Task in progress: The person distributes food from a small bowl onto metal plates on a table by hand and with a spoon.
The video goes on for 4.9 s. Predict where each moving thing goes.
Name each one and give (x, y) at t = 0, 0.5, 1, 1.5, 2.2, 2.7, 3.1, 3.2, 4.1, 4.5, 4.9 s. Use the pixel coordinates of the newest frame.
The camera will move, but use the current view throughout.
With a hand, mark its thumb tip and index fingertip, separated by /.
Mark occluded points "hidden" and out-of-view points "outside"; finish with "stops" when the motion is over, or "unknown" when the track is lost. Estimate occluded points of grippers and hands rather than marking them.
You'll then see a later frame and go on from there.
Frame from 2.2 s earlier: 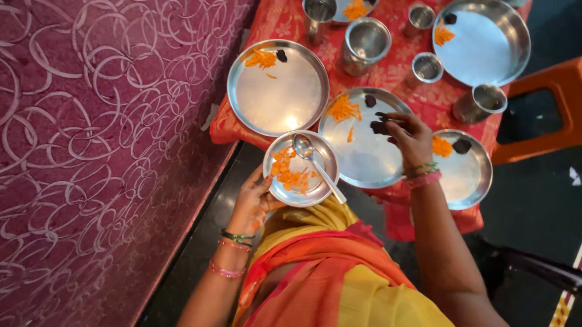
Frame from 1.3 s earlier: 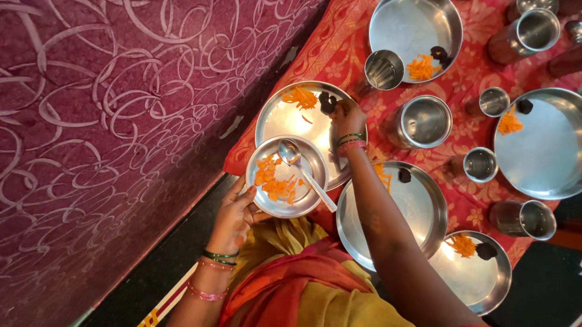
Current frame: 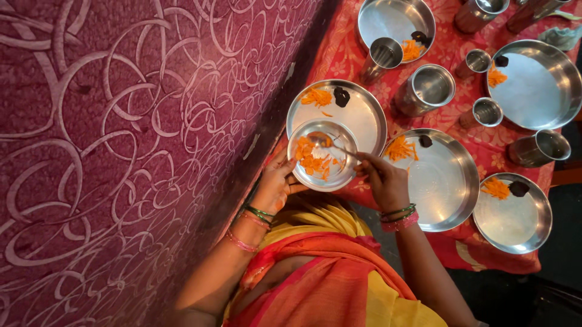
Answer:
small steel bowl: (323, 154) (320, 154) (295, 155) (285, 153) (303, 139) (297, 141) (292, 140) (294, 141) (283, 144) (278, 147) (286, 143)
steel spoon: (338, 148) (340, 151) (338, 115) (329, 105) (316, 138) (332, 126) (323, 127) (317, 129) (337, 115) (328, 111) (336, 113)
grated carrot: (312, 159) (310, 158) (285, 161) (275, 159) (292, 145) (288, 148) (283, 146) (284, 147) (276, 151) (270, 154) (277, 151)
left hand: (294, 158)/(298, 145) (292, 158)/(296, 145) (269, 161)/(273, 150) (260, 161)/(262, 149) (275, 145)/(278, 134) (271, 146)/(277, 136) (267, 145)/(271, 135) (268, 145)/(273, 135) (259, 150)/(262, 138) (253, 154)/(254, 143) (261, 149)/(264, 138)
right hand: (368, 162)/(362, 153) (369, 161)/(359, 157) (352, 121)/(347, 118) (344, 122)/(339, 110) (341, 146)/(336, 140) (359, 134)/(350, 132) (343, 132)/(337, 128) (338, 133)/(333, 130) (353, 121)/(348, 118) (343, 125)/(336, 113) (358, 122)/(353, 115)

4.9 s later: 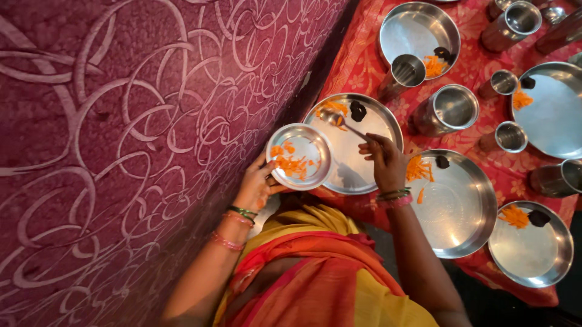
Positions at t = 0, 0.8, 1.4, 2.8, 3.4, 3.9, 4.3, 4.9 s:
small steel bowl: (299, 156) (314, 156) (290, 156) (434, 212) (482, 247) (434, 230) (383, 226) (380, 223)
steel spoon: (353, 130) (331, 164) (346, 130) (491, 240) (517, 276) (486, 238) (458, 186) (455, 192)
grated carrot: (290, 163) (304, 164) (282, 165) (416, 212) (464, 254) (418, 236) (371, 233) (368, 231)
left hand: (273, 161)/(277, 149) (287, 159)/(291, 148) (264, 163)/(268, 152) (399, 201)/(404, 192) (459, 254)/(447, 229) (410, 240)/(408, 225) (364, 239)/(358, 222) (360, 237)/(355, 222)
right hand: (375, 140)/(371, 133) (355, 168)/(345, 164) (362, 139)/(356, 133) (537, 251)/(513, 245) (547, 280)/(523, 272) (516, 237)/(493, 234) (468, 187)/(464, 183) (458, 203)/(460, 196)

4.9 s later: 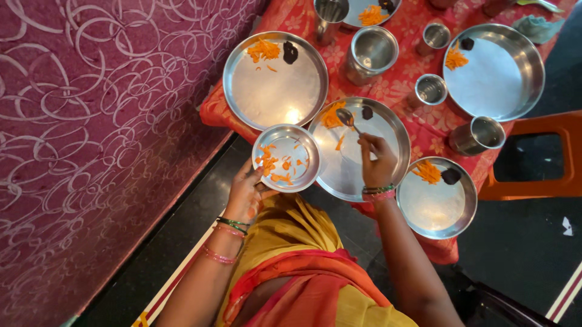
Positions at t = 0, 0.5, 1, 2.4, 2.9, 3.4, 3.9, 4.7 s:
small steel bowl: (286, 158) (375, 170) (441, 217) (463, 188) (389, 170) (387, 179) (442, 188) outside
steel spoon: (357, 132) (414, 197) (477, 246) (488, 212) (479, 187) (467, 178) (509, 212) outside
grated carrot: (273, 164) (357, 173) (421, 212) (447, 199) (383, 188) (380, 195) (431, 201) outside
left hand: (261, 167)/(262, 155) (343, 169)/(347, 157) (415, 200)/(420, 192) (435, 189)/(435, 178) (366, 187)/(364, 170) (364, 196)/(359, 178) (415, 192)/(416, 175) outside
right hand: (359, 142)/(361, 136) (422, 207)/(426, 202) (475, 243)/(481, 236) (502, 218)/(496, 212) (492, 190)/(487, 188) (468, 181)/(467, 178) (529, 223)/(523, 217) outside

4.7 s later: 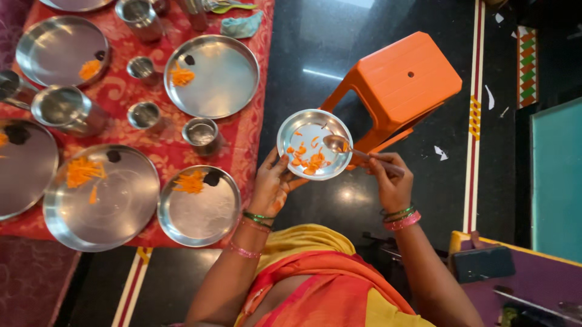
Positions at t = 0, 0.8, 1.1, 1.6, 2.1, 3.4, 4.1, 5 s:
small steel bowl: (315, 144) (311, 84) (280, 47) (227, 40) (164, 71) (191, 77) outside outside
steel spoon: (362, 155) (340, 103) (305, 68) (258, 49) (229, 16) (195, 5) outside outside
grated carrot: (309, 160) (307, 99) (273, 63) (225, 55) (171, 82) (200, 87) outside outside
left hand: (285, 155)/(289, 142) (296, 93)/(290, 85) (265, 63)/(255, 51) (221, 58)/(206, 55) (173, 88)/(158, 94) (201, 95)/(187, 101) outside outside
right hand: (373, 161)/(372, 156) (351, 101)/(348, 101) (316, 66)/(313, 68) (265, 43)/(262, 44) (239, 7)/(236, 8) outside/(199, 1) outside outside

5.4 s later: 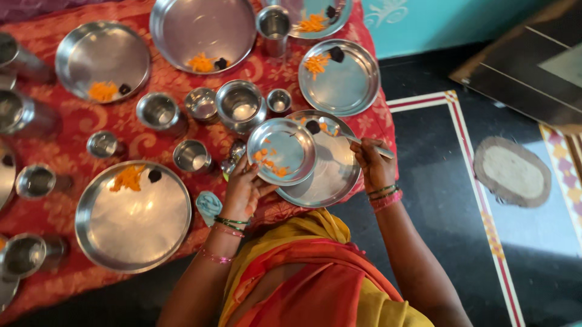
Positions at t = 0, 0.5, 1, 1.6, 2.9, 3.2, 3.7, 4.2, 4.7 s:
small steel bowl: (282, 152) (274, 185) (286, 176) (350, 119) (455, 59) (432, 11) outside outside outside
steel spoon: (355, 140) (331, 126) (333, 118) (367, 126) (493, 78) (474, 17) outside outside outside
grated carrot: (270, 163) (266, 198) (281, 191) (338, 132) (445, 74) (427, 27) outside outside outside
left hand: (256, 165)/(257, 148) (253, 204)/(248, 189) (266, 196)/(260, 180) (322, 126)/(323, 112) (435, 77)/(423, 67) (416, 29)/(402, 23) (393, 4)/(376, 3) outside/(347, 2) outside/(334, 5)
right hand: (368, 143)/(365, 142) (334, 127)/(335, 124) (343, 120)/(342, 117) (379, 132)/(378, 126) (514, 80)/(506, 77) (492, 14)/(485, 13) outside outside outside

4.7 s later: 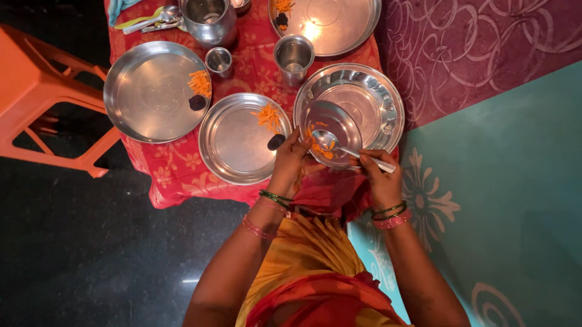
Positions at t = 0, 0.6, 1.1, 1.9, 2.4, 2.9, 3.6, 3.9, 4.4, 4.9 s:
small steel bowl: (332, 134) (324, 129) (291, 142) (259, 125) outside outside outside outside outside outside
steel spoon: (351, 152) (343, 147) (352, 127) (357, 92) outside outside outside outside outside outside
grated carrot: (318, 146) (314, 143) (291, 162) (265, 147) (269, 6) outside outside stops
left hand: (309, 138)/(310, 125) (307, 149)/(299, 133) (270, 163)/(263, 148) (236, 152)/(232, 136) (247, 4)/outside outside outside outside outside outside
right hand: (365, 157)/(362, 152) (356, 151)/(353, 148) (362, 131)/(361, 128) (365, 99)/(366, 95) outside outside (312, 2)/outside (314, 0)/outside (317, 3)/outside outside

